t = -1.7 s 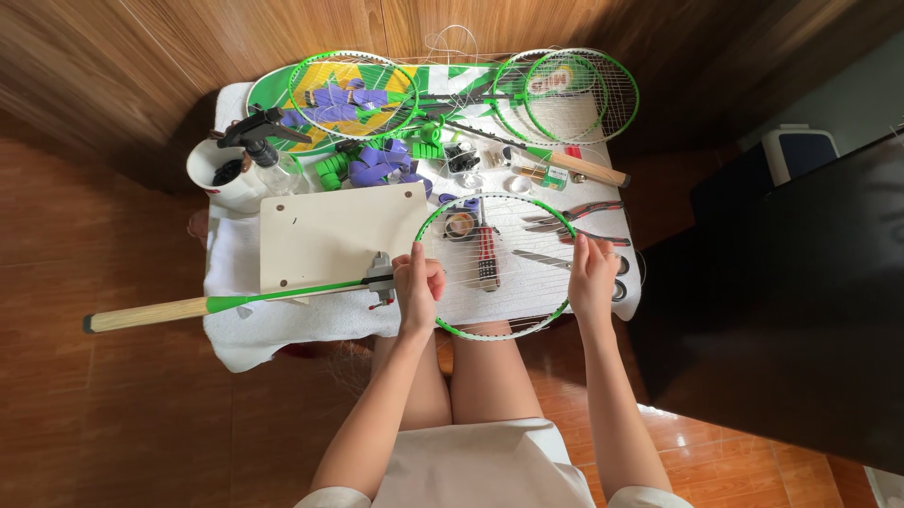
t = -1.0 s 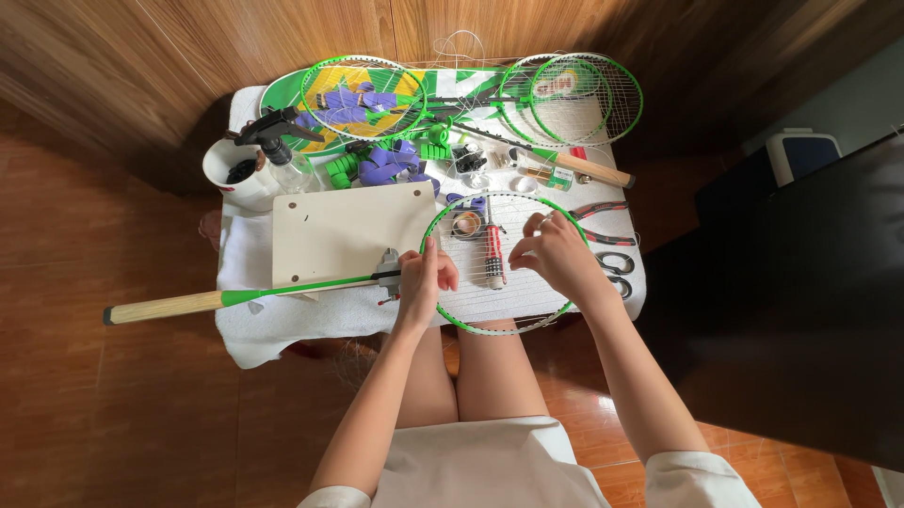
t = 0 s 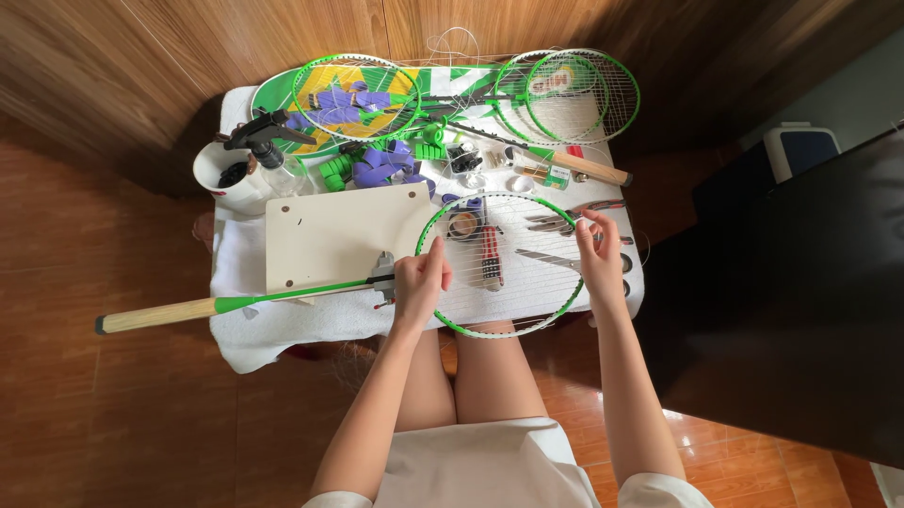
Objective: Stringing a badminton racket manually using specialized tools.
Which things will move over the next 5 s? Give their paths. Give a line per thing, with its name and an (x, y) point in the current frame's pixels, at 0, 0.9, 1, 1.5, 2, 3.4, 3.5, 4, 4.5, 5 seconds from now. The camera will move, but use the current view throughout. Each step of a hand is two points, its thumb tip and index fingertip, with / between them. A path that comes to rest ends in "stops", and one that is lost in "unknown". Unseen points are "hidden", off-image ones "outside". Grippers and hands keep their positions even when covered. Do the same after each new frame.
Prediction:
left hand: (439, 240)/(445, 287) (435, 252)/(442, 295) (436, 251)/(443, 295) (453, 248)/(458, 279) (423, 237)/(435, 280) (434, 244)/(442, 287) (434, 245)/(450, 272) (468, 240)/(466, 270) (440, 228)/(443, 272) (460, 241)/(439, 279)
right hand: (575, 226)/(580, 215) (516, 259)/(511, 252) (515, 260)/(512, 253) (512, 262)/(509, 259) (575, 236)/(571, 224) (510, 248)/(510, 249) (515, 247)/(512, 243) (530, 244)/(529, 238) (546, 241)/(544, 239) (574, 235)/(561, 244)

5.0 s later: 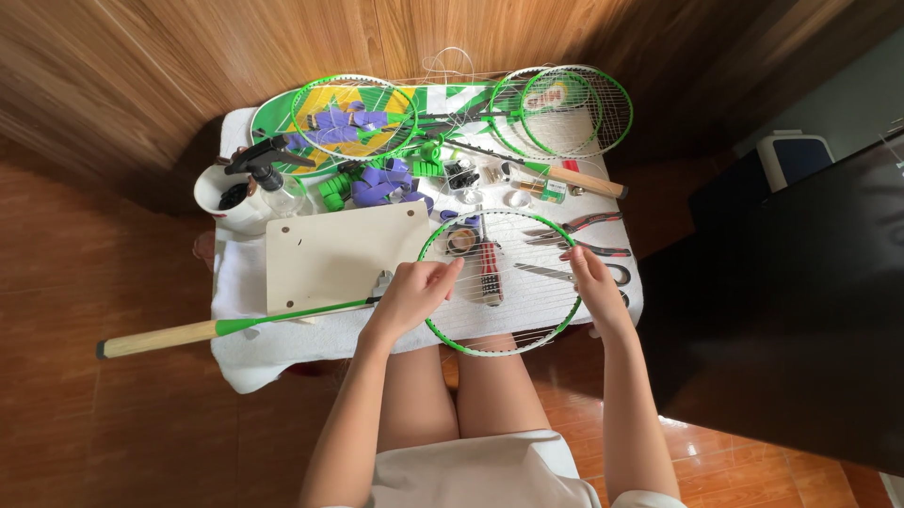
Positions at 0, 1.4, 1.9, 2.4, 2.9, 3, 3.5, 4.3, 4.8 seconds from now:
white racket string: (514, 262) (483, 265) (485, 261) (502, 257) (485, 264) (481, 269) (495, 266) (505, 260) (503, 256)
left hand: (459, 262)/(439, 300) (408, 252)/(446, 284) (421, 248)/(438, 286) (417, 242)/(420, 287) (433, 251)/(428, 293) (433, 251)/(428, 294) (435, 253)/(429, 297) (425, 252)/(434, 282) (421, 249)/(421, 286)
right hand: (571, 252)/(559, 260) (484, 273)/(486, 272) (485, 269)/(484, 265) (513, 258)/(506, 254) (493, 270)/(487, 265) (495, 270)/(484, 262) (498, 269)/(498, 261) (521, 266)/(516, 260) (511, 259)/(511, 256)

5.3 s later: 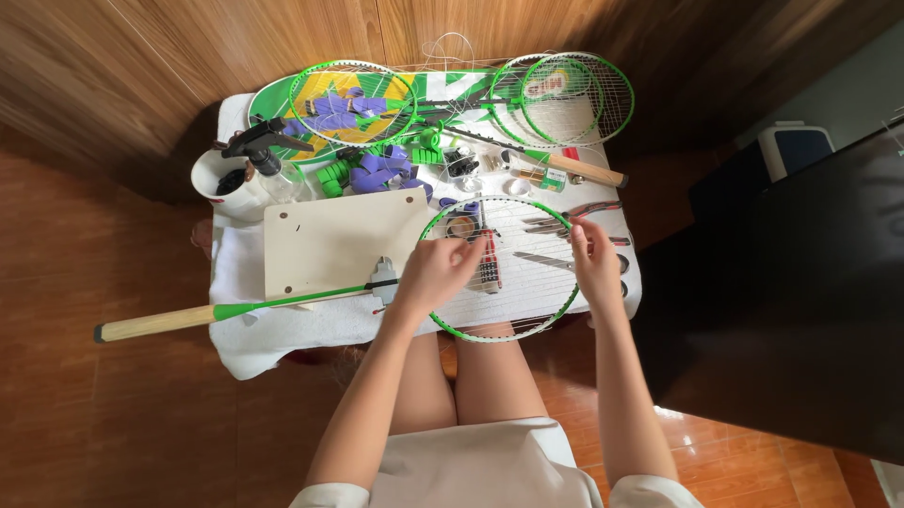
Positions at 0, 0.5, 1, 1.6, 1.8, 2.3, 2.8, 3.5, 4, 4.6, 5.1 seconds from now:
white racket string: (508, 240) (510, 236) (510, 232) (479, 224) (491, 229) (498, 227) (510, 230) stops
left hand: (481, 245)/(462, 278) (444, 232)/(445, 264) (442, 247)/(445, 258) (453, 244)/(452, 241) (440, 228)/(437, 245) (425, 224)/(432, 249) (428, 223)/(430, 252) (425, 226)/(442, 251) (462, 231)/(464, 246) (426, 222)/(424, 252) (429, 221)/(431, 255)
right hand: (567, 232)/(571, 221) (577, 228)/(577, 218) (519, 234)/(518, 228) (486, 221)/(483, 216) (493, 233)/(496, 229) (506, 229)/(505, 224) (523, 235)/(522, 227) (509, 237)/(506, 231) (526, 231)/(521, 225) (519, 228)/(515, 224) (515, 234)/(512, 230)

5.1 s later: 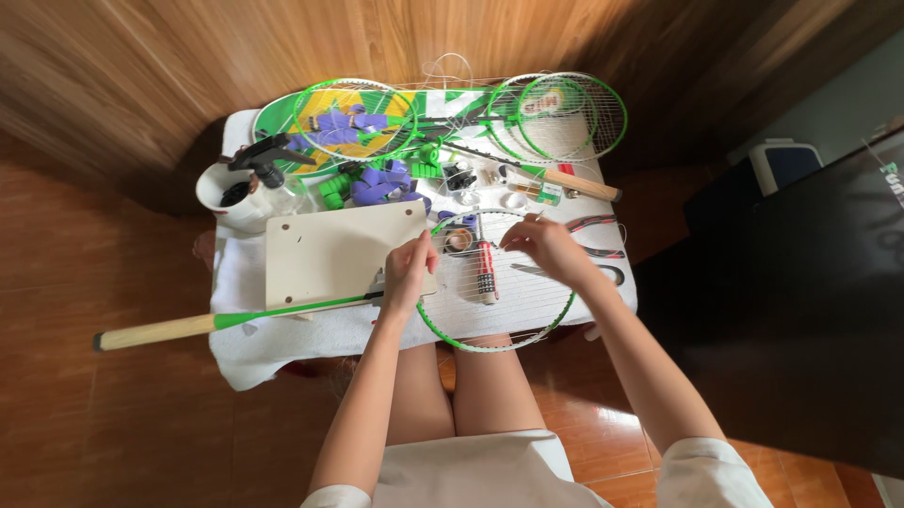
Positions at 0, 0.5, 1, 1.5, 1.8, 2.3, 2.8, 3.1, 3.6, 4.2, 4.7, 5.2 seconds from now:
white racket string: (500, 243) (491, 239) (484, 243) (505, 235) (501, 237) (505, 239) (510, 238) (511, 228) (493, 227) (502, 220) (456, 235) (476, 219)
left hand: (423, 234)/(426, 267) (420, 233)/(438, 267) (429, 234)/(435, 260) (421, 230)/(420, 261) (422, 230)/(420, 260) (418, 230)/(421, 263) (419, 228)/(421, 263) (425, 231)/(424, 263) (426, 233)/(448, 242) (462, 235)/(464, 236) (430, 212)/(446, 238) (452, 223)/(450, 235)
right hand: (508, 245)/(505, 241) (496, 240)/(496, 234) (487, 248)/(488, 241) (515, 234)/(514, 232) (508, 237)/(507, 234) (516, 236)/(515, 232) (519, 240)/(518, 234) (522, 229)/(521, 222) (499, 226)/(499, 223) (510, 219)/(507, 217) (461, 238)/(458, 232) (484, 225)/(481, 220)

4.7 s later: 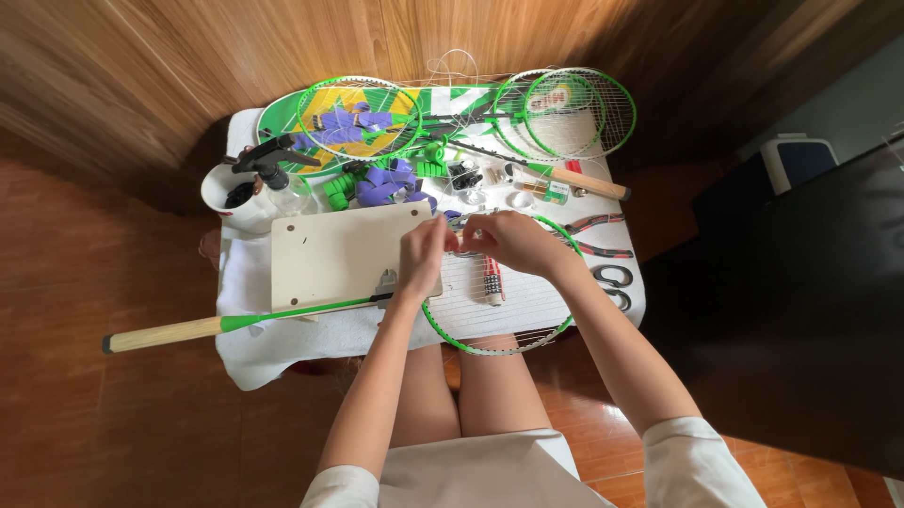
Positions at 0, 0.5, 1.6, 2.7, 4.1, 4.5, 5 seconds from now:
white racket string: (463, 240) (481, 221) (512, 228) (482, 222) (499, 224) (529, 214) (530, 203)
left hand: (437, 216)/(453, 242) (459, 228)/(457, 239) (459, 227)/(448, 242) (450, 218)/(461, 222) (456, 227)/(455, 238) (451, 227)/(455, 235) (443, 229)/(443, 210)
right hand: (469, 243)/(465, 237) (492, 230)/(489, 225) (538, 215)/(539, 200) (494, 228)/(493, 230) (509, 225)/(508, 224) (538, 207)/(540, 207) (532, 200)/(534, 205)

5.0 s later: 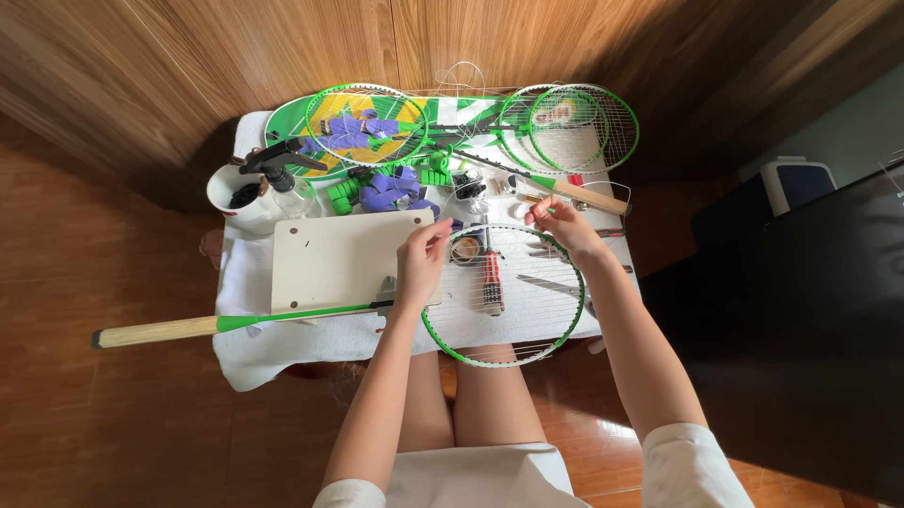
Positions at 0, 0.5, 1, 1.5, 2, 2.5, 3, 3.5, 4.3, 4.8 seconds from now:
white racket string: (534, 214) (560, 185) (571, 194) (524, 206) (538, 206) (590, 235) (622, 279) (530, 332) (514, 332) (509, 331)
left hand: (446, 237)/(447, 218) (442, 239)/(449, 224) (436, 239)/(448, 226) (434, 240)/(447, 226) (433, 217)/(425, 182) (396, 303)/(402, 241) (418, 323)/(417, 291) (435, 418)/(430, 406) (487, 337)/(474, 340) (492, 329)/(479, 345)
right hand: (535, 212)/(537, 217) (565, 179)/(564, 187) (587, 185)/(580, 195) (528, 204)/(511, 207) (539, 203)/(525, 205) (586, 227)/(568, 220) (604, 251)/(585, 243) (607, 283)/(624, 258) (559, 331)/(568, 313) (556, 335)/(564, 314)

